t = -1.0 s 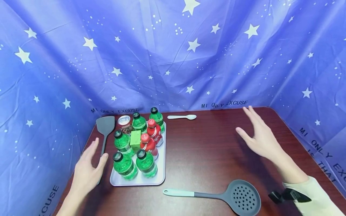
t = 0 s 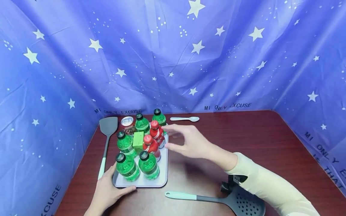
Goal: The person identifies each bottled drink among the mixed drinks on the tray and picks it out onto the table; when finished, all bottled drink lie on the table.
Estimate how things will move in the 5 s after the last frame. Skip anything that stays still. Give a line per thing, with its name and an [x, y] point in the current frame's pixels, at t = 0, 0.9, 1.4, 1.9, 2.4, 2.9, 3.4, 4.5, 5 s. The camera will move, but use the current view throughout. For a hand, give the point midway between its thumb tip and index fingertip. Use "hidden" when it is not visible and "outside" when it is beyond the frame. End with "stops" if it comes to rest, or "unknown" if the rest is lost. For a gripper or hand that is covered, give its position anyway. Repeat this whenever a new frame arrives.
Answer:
green bottle with black cap: [149, 166] [149, 166] [149, 167] [159, 165] [181, 140] [190, 121] [193, 117] [197, 119] [199, 118]
right hand: [166, 138] [146, 161] [147, 168] [155, 165] [180, 139] [191, 118] [194, 113] [199, 114] [202, 113]

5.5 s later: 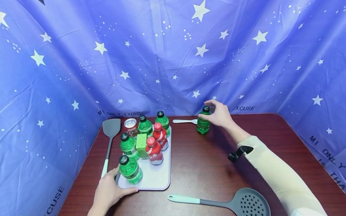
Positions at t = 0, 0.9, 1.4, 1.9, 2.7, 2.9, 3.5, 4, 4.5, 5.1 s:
green bottle with black cap: [162, 122] [162, 122] [162, 122] [163, 122] [169, 119] [175, 117] [203, 115] [224, 112] [229, 113] [229, 116]
right hand: [204, 110] [168, 103] [162, 113] [161, 118] [169, 110] [176, 107] [206, 103] [229, 101] [235, 102] [236, 105]

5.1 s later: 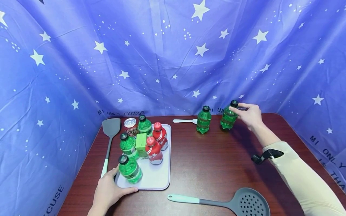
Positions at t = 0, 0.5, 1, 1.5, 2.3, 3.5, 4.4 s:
right hand: [236, 105] [235, 108] [235, 109] [230, 99] [193, 99] [160, 125] [159, 130]

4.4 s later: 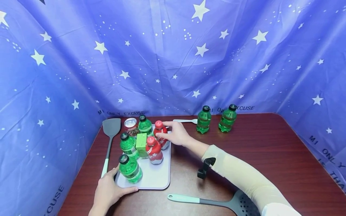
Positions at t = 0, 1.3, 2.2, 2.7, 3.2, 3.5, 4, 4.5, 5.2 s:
red and white bottle: [161, 135] [214, 120] [242, 120] [251, 118] stops
right hand: [159, 130] [216, 114] [248, 113] [259, 109] [258, 111] [257, 111] [256, 110] [259, 102] [235, 90]

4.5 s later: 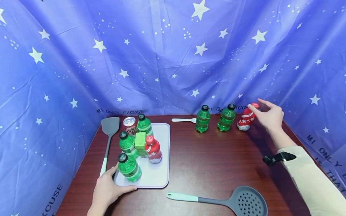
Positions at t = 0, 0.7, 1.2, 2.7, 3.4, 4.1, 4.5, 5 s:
red and white bottle: [153, 149] [153, 149] [153, 149] [153, 149] [156, 150] [183, 133] [202, 128] [225, 122]
right hand: [257, 101] [234, 90] [198, 95] [150, 143] [153, 150] [181, 130] [203, 124] [227, 118]

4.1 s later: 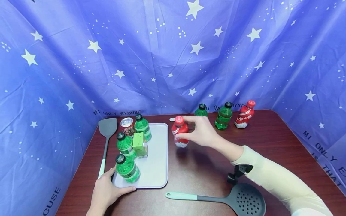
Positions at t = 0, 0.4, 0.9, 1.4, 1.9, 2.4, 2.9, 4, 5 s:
red and white bottle: [181, 132] [200, 127] [222, 120] [240, 118] [252, 117] [265, 114] [269, 113] [264, 114] [263, 115]
right hand: [178, 129] [200, 123] [224, 116] [244, 113] [259, 110] [273, 108] [277, 106] [274, 106] [273, 108]

